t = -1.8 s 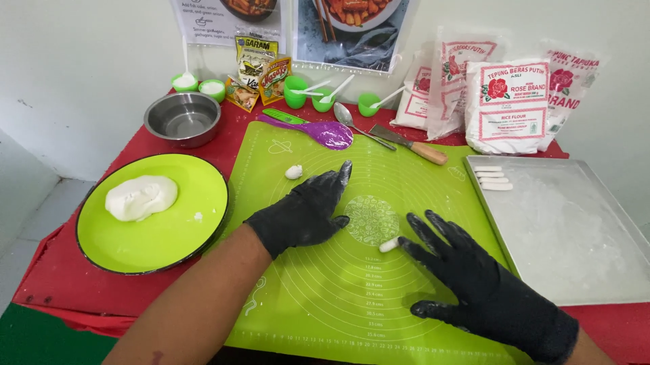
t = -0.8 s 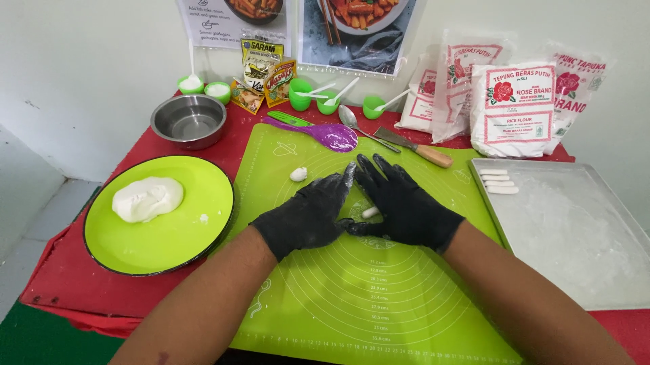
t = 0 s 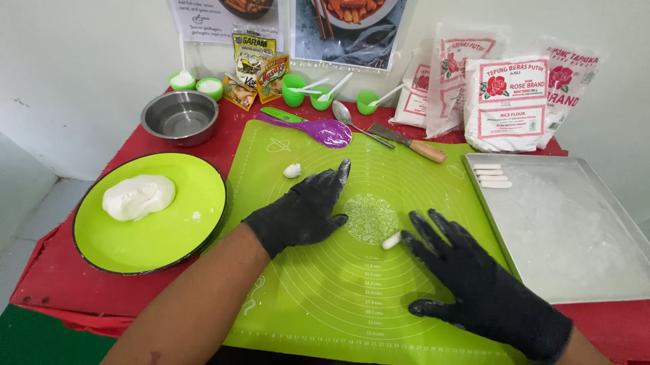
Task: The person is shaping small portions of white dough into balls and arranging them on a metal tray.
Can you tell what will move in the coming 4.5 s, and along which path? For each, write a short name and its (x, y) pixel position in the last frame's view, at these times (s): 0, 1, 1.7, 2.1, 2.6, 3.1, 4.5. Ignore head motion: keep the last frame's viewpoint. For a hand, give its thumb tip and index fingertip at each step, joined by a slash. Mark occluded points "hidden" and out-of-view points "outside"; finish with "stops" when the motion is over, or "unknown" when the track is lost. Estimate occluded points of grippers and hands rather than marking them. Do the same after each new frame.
small white dough stick: (392, 240) (376, 230) (367, 222) (361, 214) (388, 238) hidden (372, 222)
right hand: (409, 308)/(404, 236) (378, 288)/(374, 219) (358, 266)/(360, 198) (345, 244)/(347, 187) (390, 304)/(384, 240) (351, 261)/(354, 199) (369, 267)/(368, 207)

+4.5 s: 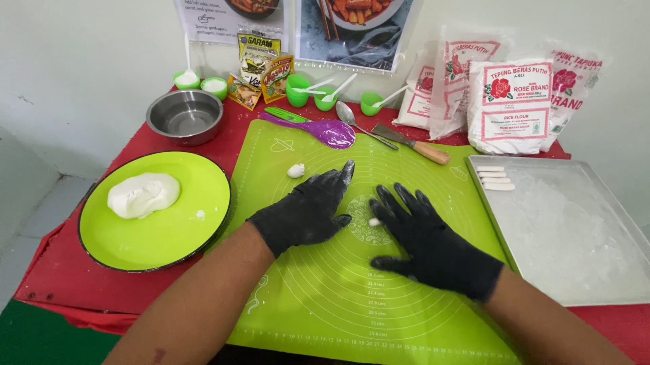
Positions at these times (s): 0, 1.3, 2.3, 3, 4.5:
small white dough stick: (375, 222) (387, 236) (393, 240) (380, 220) (380, 216)
right hand: (371, 267)/(370, 206) (395, 286)/(388, 221) (406, 302)/(396, 236) (373, 250)/(372, 194) (375, 249)/(377, 191)

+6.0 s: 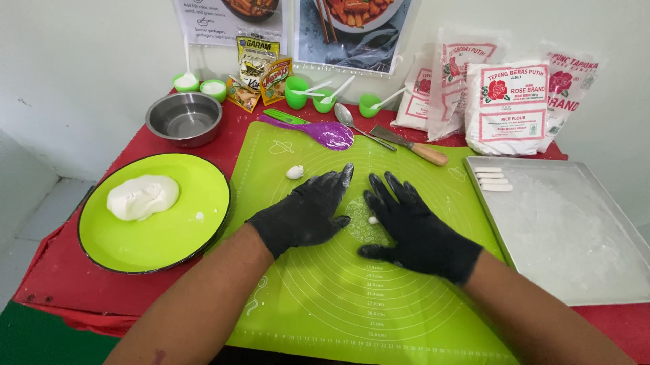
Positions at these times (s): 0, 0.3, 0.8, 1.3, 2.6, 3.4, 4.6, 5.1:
small white dough stick: (374, 220) (372, 213) (394, 241) (377, 231) (393, 237) (381, 230) (371, 206) (397, 237)
right hand: (360, 254)/(365, 195) (355, 235)/(358, 179) (410, 308)/(402, 237) (376, 285)/(373, 218) (392, 304)/(385, 240) (388, 280)/(381, 219) (363, 227)/(364, 176) (426, 294)/(419, 228)

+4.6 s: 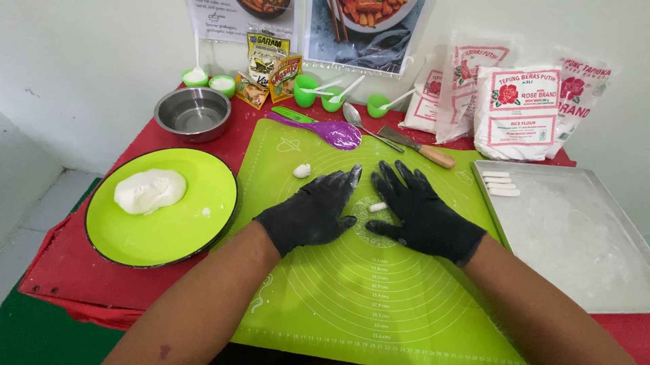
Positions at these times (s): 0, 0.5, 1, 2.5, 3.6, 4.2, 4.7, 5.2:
small white dough stick: (379, 207) (405, 240) (389, 221) (383, 225) (402, 240) (397, 235) (393, 230) (405, 247)
right hand: (369, 228)/(372, 177) (433, 298)/(428, 231) (384, 256)/(385, 199) (375, 269)/(381, 207) (404, 314)/(397, 246) (353, 241)/(360, 186) (392, 297)/(387, 232) (410, 312)/(401, 246)

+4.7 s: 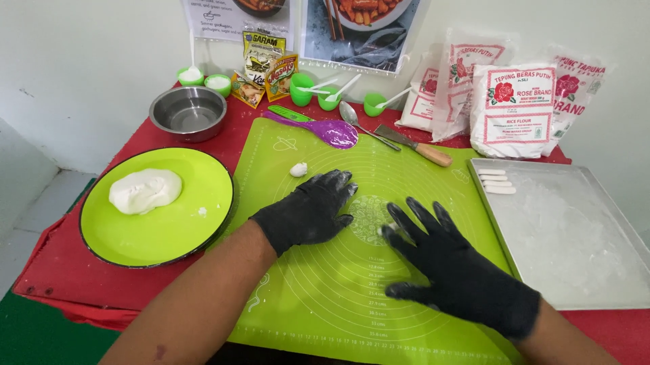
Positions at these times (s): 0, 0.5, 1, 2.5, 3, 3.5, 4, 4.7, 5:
small white dough stick: (388, 228) (400, 244) (371, 210) (373, 203) (394, 232) hidden hidden (408, 249) (408, 249)
right hand: (388, 294)/(382, 230) (406, 309)/(396, 243) (350, 227)/(354, 172) (358, 218)/(362, 165) (398, 303)/(396, 240) (367, 279)/(368, 213) (347, 244)/(353, 187) (456, 260)/(447, 223) (419, 261)/(409, 222)

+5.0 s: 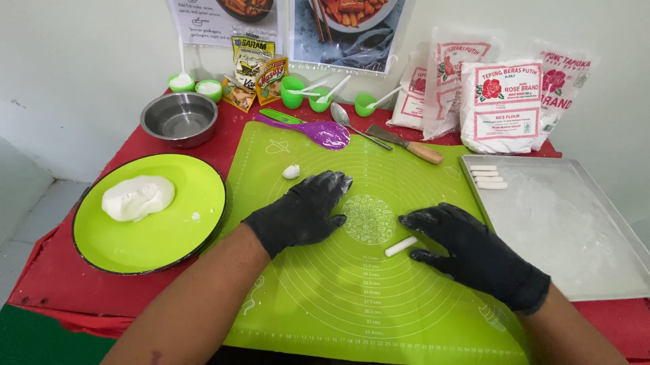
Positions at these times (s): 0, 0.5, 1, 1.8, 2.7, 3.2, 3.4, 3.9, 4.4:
small white dough stick: (401, 245) (407, 244) (506, 160) (506, 182) (499, 184) stops
right hand: (412, 257)/(401, 220) (408, 251)/(410, 237) (517, 166)/(517, 149) (519, 186)/(519, 170) (509, 191)/(511, 173) (511, 190)/(509, 175) (509, 189)/(509, 175) (509, 190)/(515, 180) (515, 193)/(516, 176)

